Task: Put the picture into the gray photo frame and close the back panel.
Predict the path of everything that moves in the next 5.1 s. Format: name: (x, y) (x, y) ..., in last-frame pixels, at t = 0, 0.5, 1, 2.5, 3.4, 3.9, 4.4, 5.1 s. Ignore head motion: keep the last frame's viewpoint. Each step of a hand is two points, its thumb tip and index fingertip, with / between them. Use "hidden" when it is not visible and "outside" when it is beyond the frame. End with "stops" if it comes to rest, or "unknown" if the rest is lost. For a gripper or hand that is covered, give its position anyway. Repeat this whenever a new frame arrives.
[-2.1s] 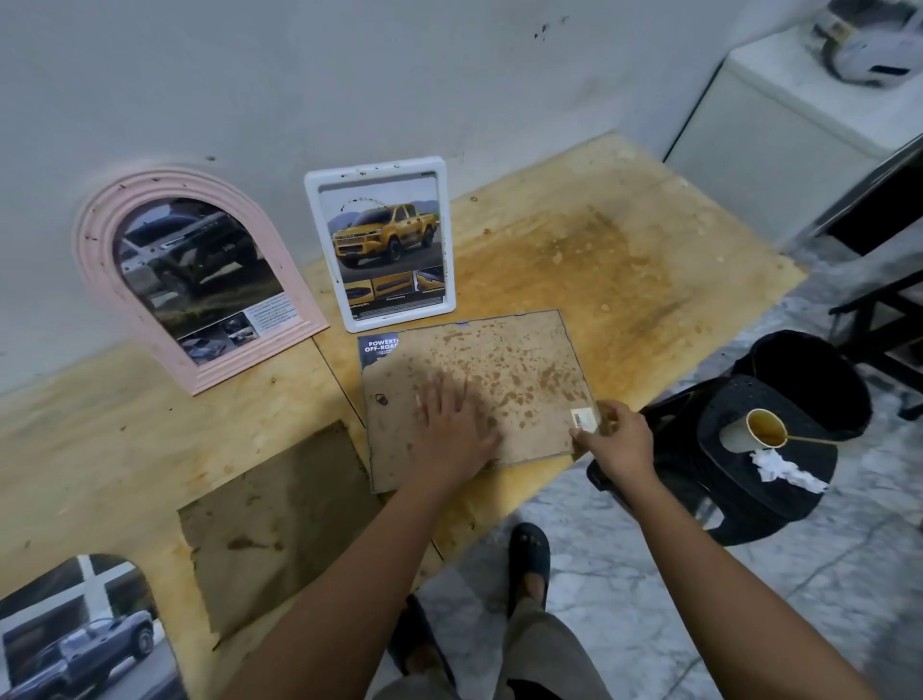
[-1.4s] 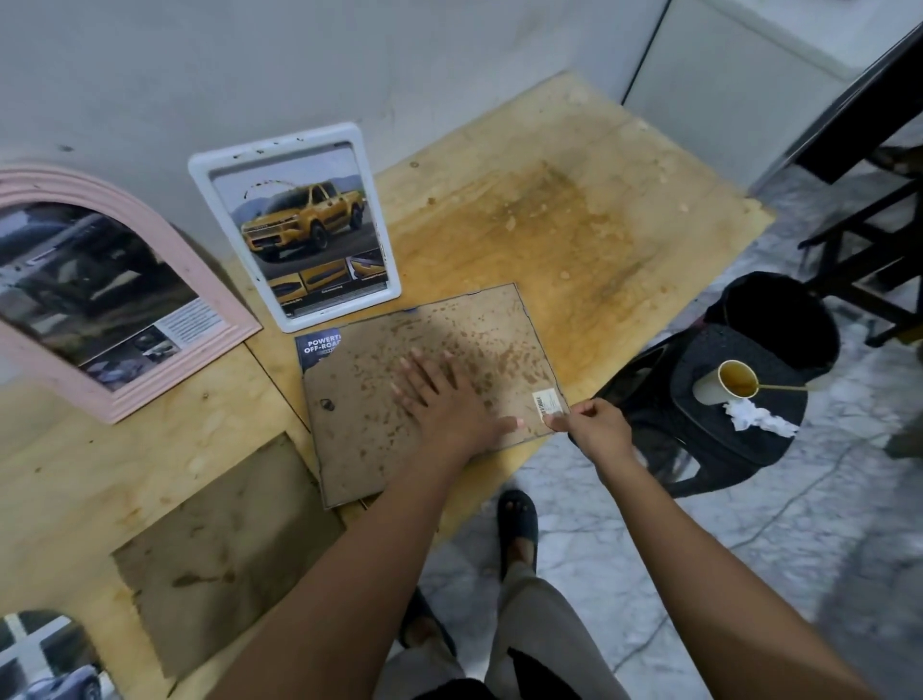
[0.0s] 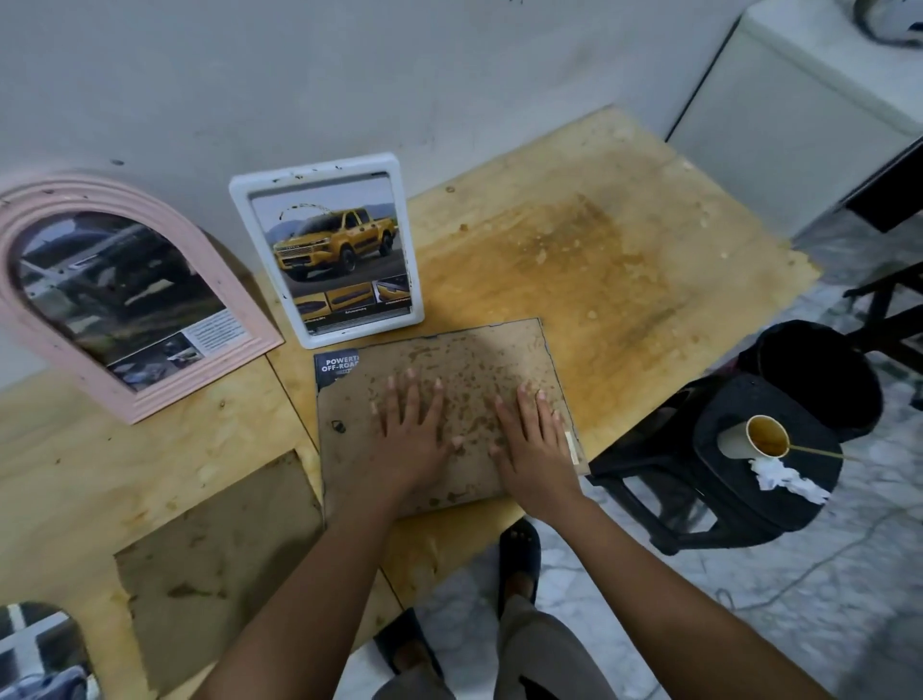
gray photo frame: (447, 419) (443, 426) (443, 420) (435, 431) stops
left hand: (461, 431)/(437, 377) (461, 437)/(424, 381) (461, 436)/(425, 382) (398, 442)/(378, 400) (519, 463)/(514, 413) (534, 470)/(519, 414) (533, 473)/(518, 415) (450, 432)/(451, 388)
right hand: (492, 442)/(501, 403) (511, 483)/(546, 449) (517, 496)/(537, 494) (577, 471)/(576, 482) (565, 472)/(566, 484) (569, 472)/(568, 483) (550, 470)/(571, 480) (554, 457)/(581, 440)

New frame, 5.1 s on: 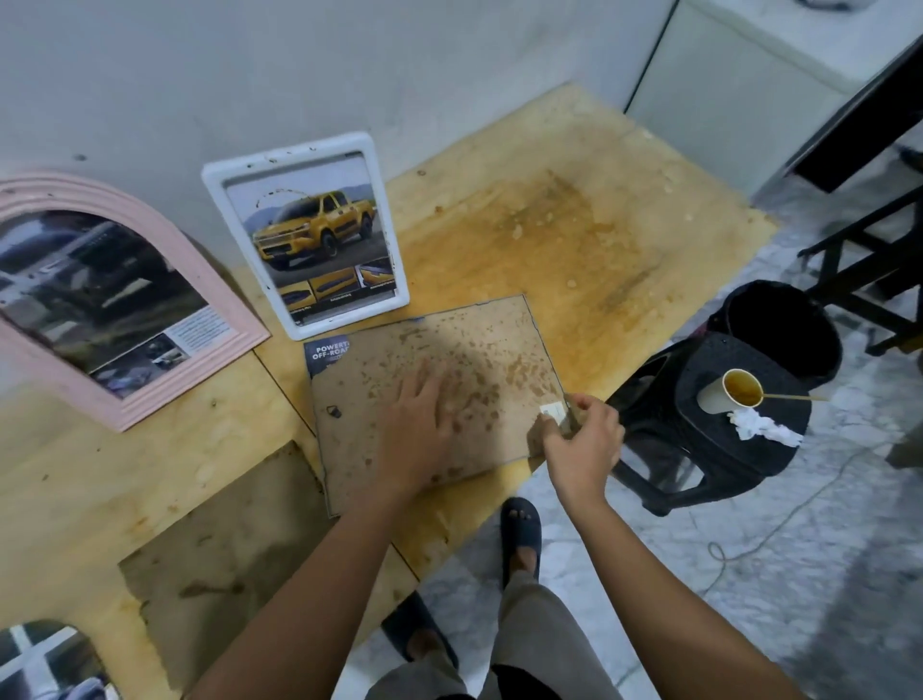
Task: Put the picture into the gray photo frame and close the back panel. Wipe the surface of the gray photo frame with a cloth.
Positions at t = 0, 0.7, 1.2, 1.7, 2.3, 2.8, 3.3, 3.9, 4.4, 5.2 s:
gray photo frame: (436, 401) (438, 406) (462, 345) (447, 441) (429, 432) (430, 428) (426, 443) stops
brown cloth: (228, 560) (228, 560) (228, 560) (228, 560) (228, 560) (249, 552) (89, 617) (56, 506) (232, 389) (202, 392)
left hand: (446, 402)/(442, 360) (312, 416)/(306, 404) (276, 408)/(300, 397) (281, 519)/(308, 502) (281, 542)/(286, 526) (200, 577)/(170, 603) (27, 603)/(5, 644) outside (73, 434)/(130, 373) (119, 411)/(95, 406)
right hand: (549, 416)/(572, 397) (525, 384)/(542, 371) (623, 329)/(601, 329) (573, 397)/(559, 383) (534, 383)/(521, 359) (504, 412)/(500, 369) (197, 551)/(234, 534) (133, 418)/(114, 422) outside/(54, 274) (257, 303)/(269, 321)

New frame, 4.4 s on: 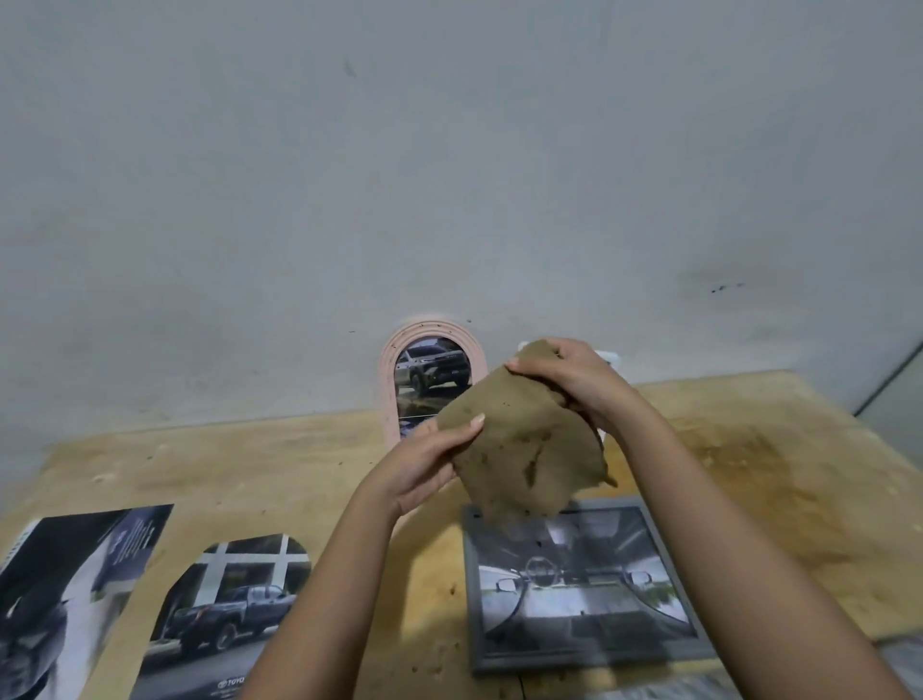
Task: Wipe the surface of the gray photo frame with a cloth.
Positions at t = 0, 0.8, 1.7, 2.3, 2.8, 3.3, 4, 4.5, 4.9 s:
brown cloth: (526, 440) (485, 444) (519, 451) (528, 462) (557, 467) (558, 509) (630, 488) (583, 527) (532, 554)
left hand: (491, 418)/(501, 410) (467, 428)/(450, 424) (481, 426)/(476, 418) (487, 437)/(482, 439) (527, 406)/(533, 408) (502, 422)/(492, 407) (487, 611)/(463, 571) (515, 652)/(466, 583) (514, 652)/(468, 586)
right hand: (504, 361)/(517, 365) (543, 411)/(544, 423) (556, 425)/(572, 407) (558, 433)/(566, 446) (558, 493)/(552, 483) (568, 470)/(531, 489) (640, 453)/(630, 462) (575, 489)/(579, 496) (505, 495)/(500, 492)

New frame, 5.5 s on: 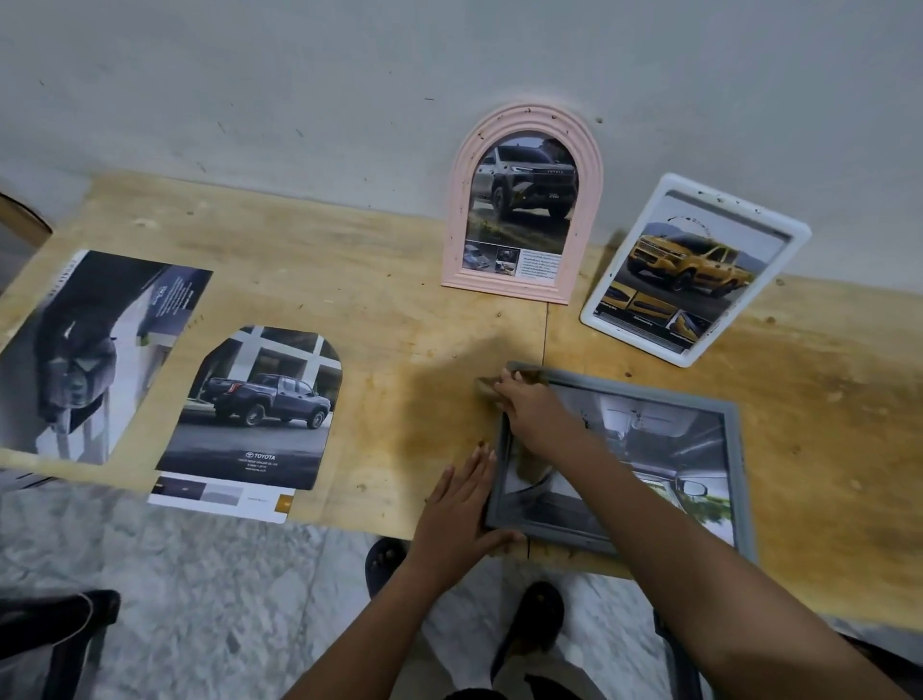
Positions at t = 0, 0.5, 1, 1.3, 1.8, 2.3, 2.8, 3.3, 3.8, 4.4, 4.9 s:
gray photo frame: (620, 463) (622, 465) (613, 467) (611, 468) (616, 464) (620, 456) (620, 462) (603, 451) (599, 454) stops
brown cloth: (522, 440) (519, 487) (513, 494) (512, 469) (539, 525) (655, 534) (705, 528) (646, 535) (703, 549) (718, 504) (717, 476)
left hand: (525, 525)/(492, 450) (510, 527)/(482, 460) (473, 410)/(483, 396) (512, 397)/(503, 397) (506, 403)/(496, 399) (511, 411)/(499, 400) (513, 410)/(505, 392) (506, 447)/(487, 418) (497, 447)/(481, 415) (508, 452)/(487, 414) (506, 452)/(489, 415)
right hand: (504, 397)/(494, 383) (500, 451)/(491, 452) (496, 457)/(492, 431) (491, 483)/(483, 444) (521, 552)/(513, 532) (661, 561)/(645, 530) (706, 541)/(696, 527) (621, 555)/(613, 524) (706, 584)/(693, 544) (701, 519)/(721, 488) (716, 497)/(726, 460)

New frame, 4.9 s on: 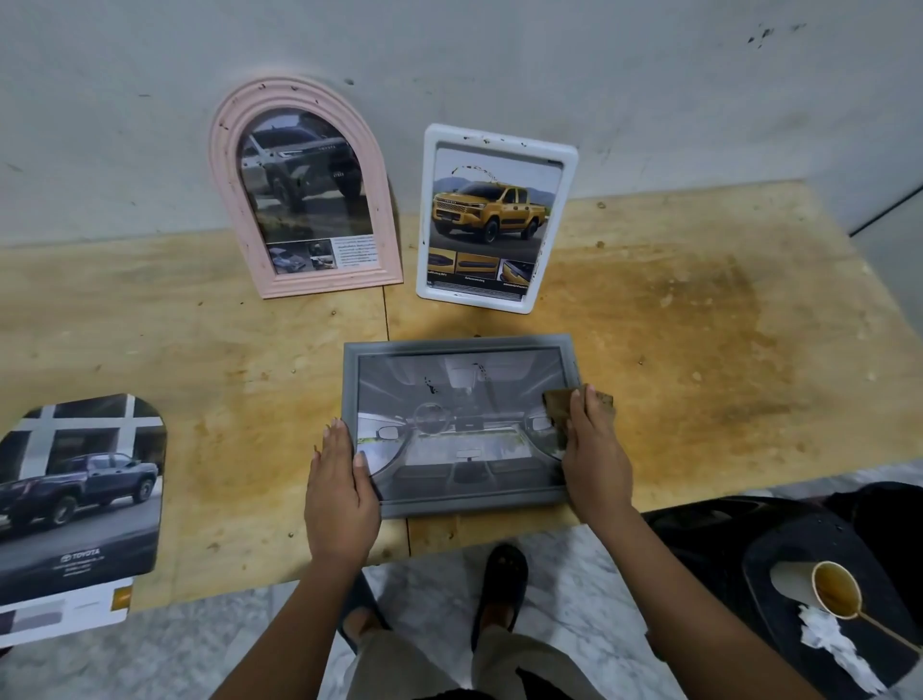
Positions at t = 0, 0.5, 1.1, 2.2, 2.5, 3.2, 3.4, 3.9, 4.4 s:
brown cloth: (573, 407) (564, 361) (555, 336) (524, 369) (519, 382) (516, 387) (510, 387) (486, 390) (453, 392)
right hand: (575, 428)/(578, 389) (573, 378)/(567, 342) (565, 357)/(550, 318) (521, 375)/(530, 356) (510, 393)/(520, 359) (486, 388)/(508, 360) (483, 390)/(499, 360) (465, 386)/(472, 355) (432, 388)/(434, 359)

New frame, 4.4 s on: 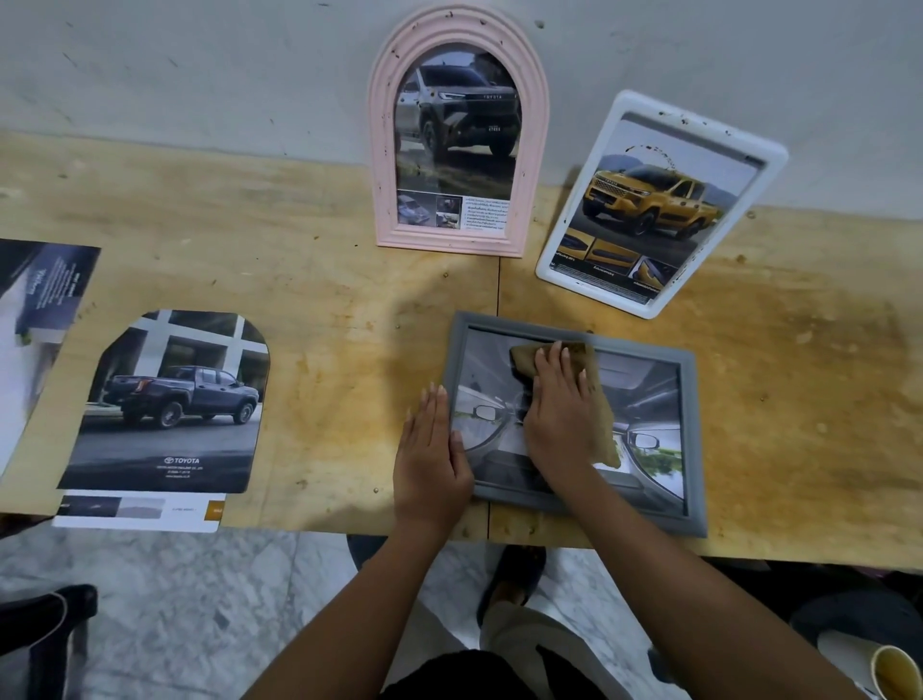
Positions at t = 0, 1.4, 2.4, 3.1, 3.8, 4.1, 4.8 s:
gray photo frame: (574, 419) (572, 419) (573, 422) (573, 421) (572, 421) (573, 422) (553, 427)
brown cloth: (560, 387) (553, 422) (627, 454) (626, 455) (623, 413) (666, 371) (782, 432)
left hand: (454, 431)/(440, 390) (449, 432)/(435, 391) (445, 431)/(438, 388) (450, 429)/(439, 389) (449, 430)/(440, 389) (450, 430)/(439, 390) (430, 440)/(420, 397)
right hand: (541, 378)/(544, 347) (530, 443)/(496, 423) (590, 483)/(586, 487) (599, 470)/(634, 423) (642, 442)/(642, 409) (689, 392)/(690, 359) (797, 442)/(821, 427)

